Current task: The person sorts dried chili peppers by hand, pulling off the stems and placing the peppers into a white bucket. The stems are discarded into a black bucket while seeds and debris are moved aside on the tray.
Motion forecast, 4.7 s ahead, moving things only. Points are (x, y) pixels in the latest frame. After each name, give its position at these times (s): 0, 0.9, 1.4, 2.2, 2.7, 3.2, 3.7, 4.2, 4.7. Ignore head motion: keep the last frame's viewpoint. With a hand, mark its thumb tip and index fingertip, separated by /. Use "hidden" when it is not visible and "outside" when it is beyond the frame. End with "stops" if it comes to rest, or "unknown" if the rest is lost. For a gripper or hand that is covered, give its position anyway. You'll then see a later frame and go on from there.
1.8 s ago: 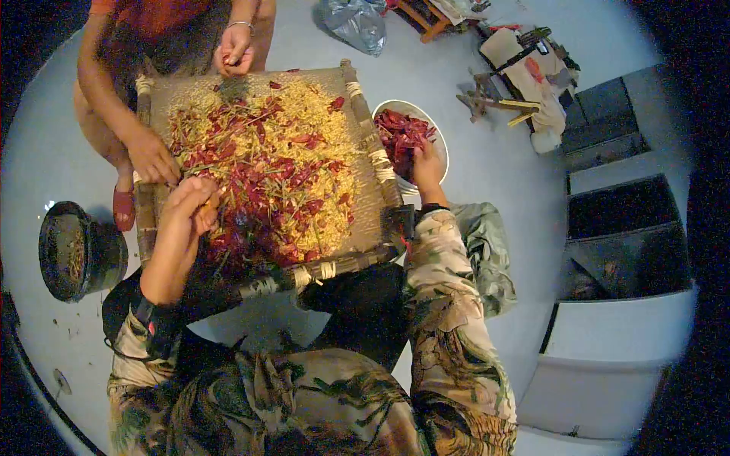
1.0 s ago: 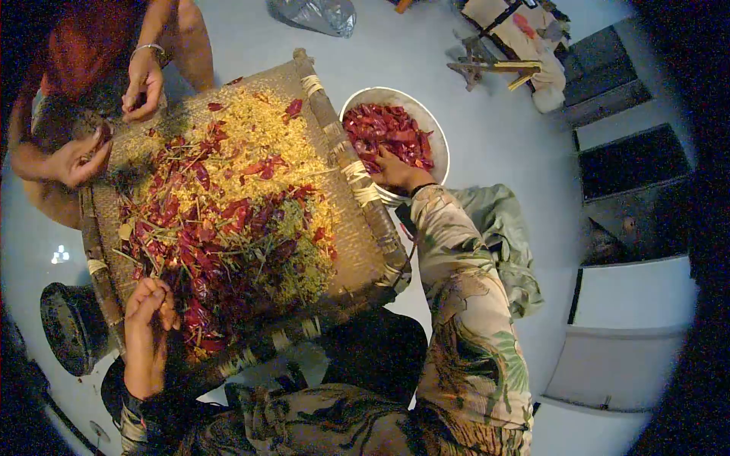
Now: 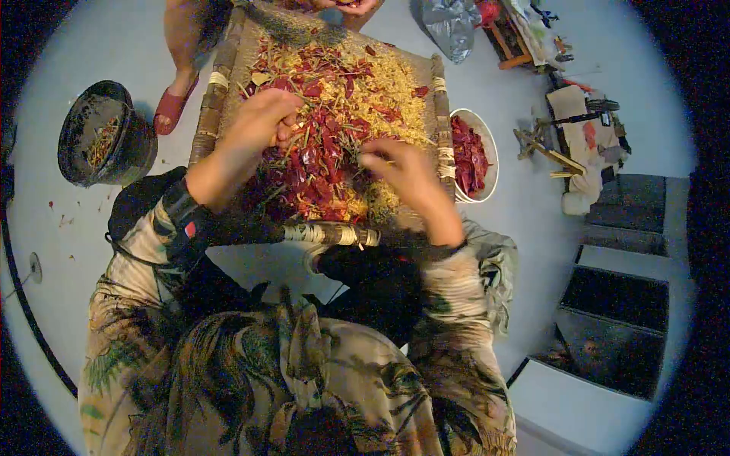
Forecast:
dried red chili pepper: hidden (361, 131) (454, 149) hidden hidden hidden hidden hidden hidden
left hand: (296, 103)/(302, 109) (328, 132)/(323, 140) (320, 126)/(322, 135) (323, 128)/(321, 135) (334, 149)/(331, 148) (330, 135)/(324, 143) (306, 105)/(311, 112) (319, 120)/(314, 129) (318, 122)/(317, 128)
right hand: (366, 161)/(370, 151) (369, 136)/(356, 139) (471, 142)/(458, 140) (361, 143)/(353, 145) (366, 142)/(359, 140) (469, 147)/(462, 138) (337, 157)/(341, 151) (343, 153)/(349, 144) (341, 145)/(343, 143)

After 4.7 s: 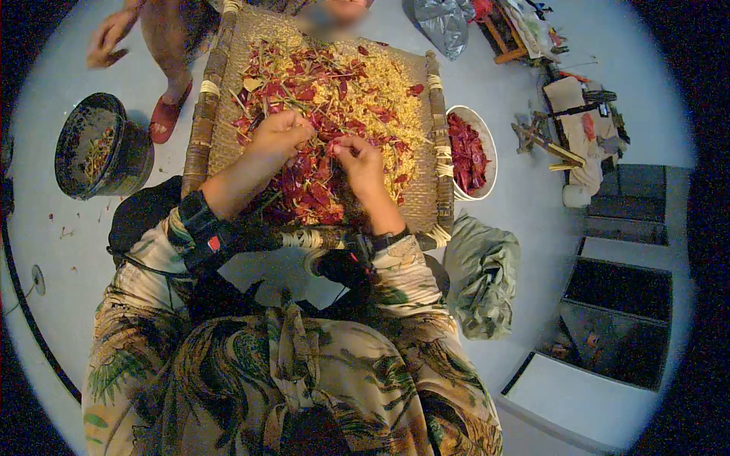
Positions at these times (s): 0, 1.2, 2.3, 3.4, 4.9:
small red chili piece: (333, 148) (327, 149) (368, 131) hidden hidden
orange-red chili pepper: hidden hidden hidden (364, 152) (368, 127)
left hand: (311, 127)/(309, 134) (325, 135)/(313, 147) (286, 87)/(296, 98) (355, 177)/(358, 177) (330, 138)/(323, 148)
right hand: (335, 149)/(338, 146) (329, 157)/(330, 156) (378, 133)/(368, 126) (378, 153)/(366, 154) (379, 120)/(376, 125)

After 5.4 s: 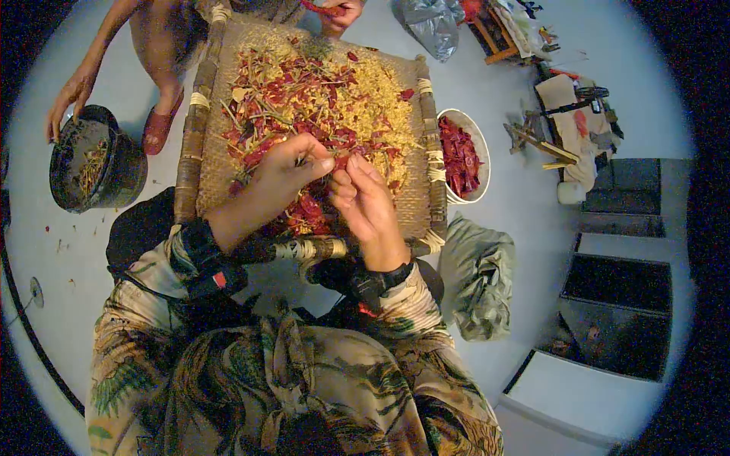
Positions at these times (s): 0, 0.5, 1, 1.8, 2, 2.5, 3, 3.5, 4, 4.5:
left hand: (330, 163)/(326, 165) (330, 173)/(324, 163) (324, 175)/(323, 162) (321, 171)/(317, 175) (321, 169)/(318, 172) (327, 168)/(320, 171) (320, 176)/(310, 178) (320, 169)/(318, 175) (327, 168)/(325, 176) (325, 171)/(317, 176)
right hand: (353, 159)/(351, 161) (341, 162)/(333, 159) (343, 163)/(337, 161) (337, 170)/(329, 171) (341, 169)/(333, 167) (347, 161)/(339, 160) (331, 172)/(329, 170) (344, 165)/(337, 163) (354, 159)/(346, 157) (342, 164)/(334, 165)

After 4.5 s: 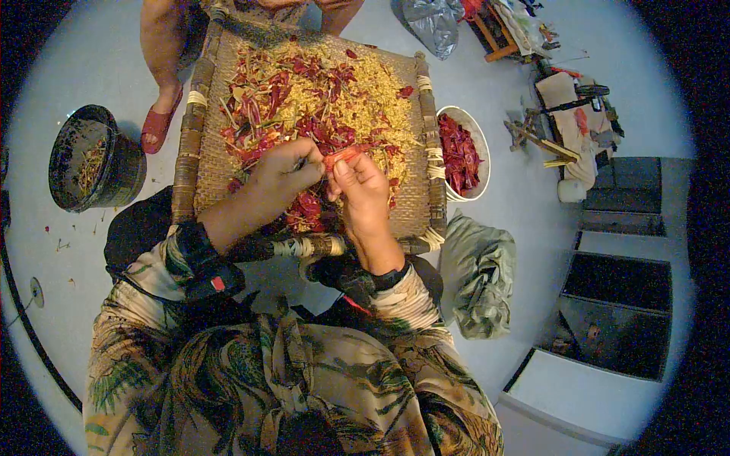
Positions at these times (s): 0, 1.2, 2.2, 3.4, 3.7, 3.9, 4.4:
orange-red chili pepper: (341, 156) (327, 164) hidden hidden hidden hidden hidden
left hand: (322, 168)/(315, 173) (314, 178)/(312, 183) (299, 136)/(296, 149) (310, 152)/(306, 156) (313, 153)/(308, 159) stops
right hand: (340, 161)/(332, 162) (335, 174)/(339, 173) (357, 135)/(367, 139) (445, 143)/(442, 142) (392, 142)/(396, 136) (362, 154)/(360, 142) (357, 157)/(364, 149)

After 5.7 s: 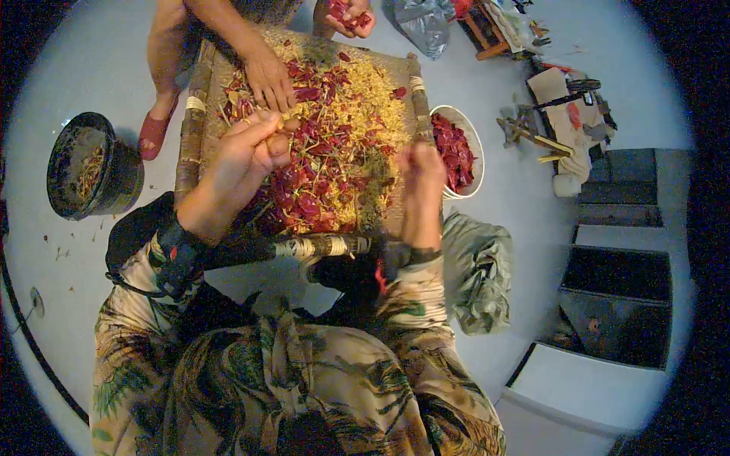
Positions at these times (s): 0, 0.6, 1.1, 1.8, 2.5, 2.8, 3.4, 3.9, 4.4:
small red chili piece: hidden (347, 133) (348, 140) (343, 151) (325, 172) (328, 173) (334, 173) (332, 180) (340, 188)
left hand: (273, 113)/(278, 119) (281, 122)/(281, 129) (285, 127)/(284, 133) (307, 149)/(305, 151) (322, 165)/(314, 169) (322, 171)/(317, 174) (325, 170)/(321, 163) (325, 183)/(324, 181) (326, 186)/(322, 189)
right hand: (420, 147)/(416, 141) (347, 138)/(356, 135) (355, 145)/(357, 141) (339, 159)/(350, 144) (331, 176)/(346, 179) (335, 174)/(336, 180) (343, 172)/(340, 179) (341, 183)/(341, 186) (347, 196)/(341, 190)

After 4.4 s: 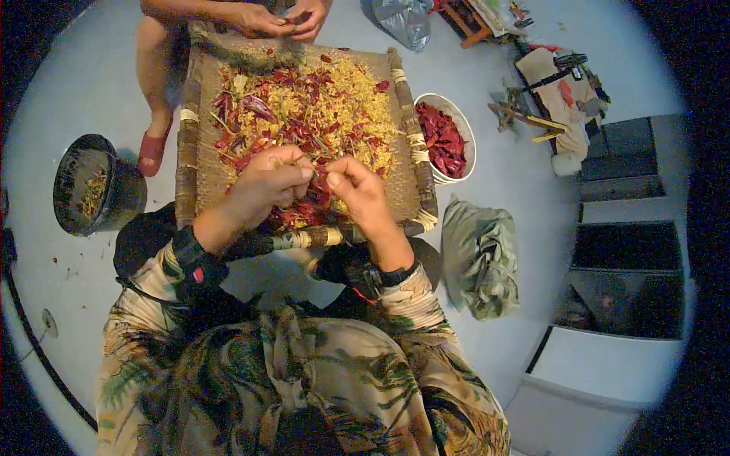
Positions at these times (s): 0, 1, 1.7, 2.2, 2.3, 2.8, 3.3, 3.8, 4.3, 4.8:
dried red chili pepper: hidden hidden hidden hidden hidden (416, 243) (416, 239) (393, 214) (434, 214) (484, 213)
dried red chili pepper: hidden hidden hidden hidden (433, 233) (433, 233) (433, 233) (447, 225) (461, 217) (473, 209)
slender red chili pepper: hidden hidden hidden hidden hidden (382, 227) (382, 227) (382, 227) (420, 221) (468, 214)
left hand: (307, 171)/(305, 174) (78, 209)/(83, 215) (54, 178)/(56, 182) (138, 156)/(136, 158) (183, 173)/(180, 171) (199, 178)/(194, 184) (194, 178)/(190, 177) (181, 178)/(177, 175) (190, 182)/(188, 179) (218, 176)/(214, 180)
right hand: (328, 179)/(324, 175) (321, 205)/(318, 205) (422, 173)/(415, 174) (502, 159)/(495, 157) (496, 178)/(489, 175) (428, 244)/(427, 244) (410, 245)/(410, 244) (385, 224)/(393, 216) (366, 232)/(369, 230) (472, 209)/(470, 213)

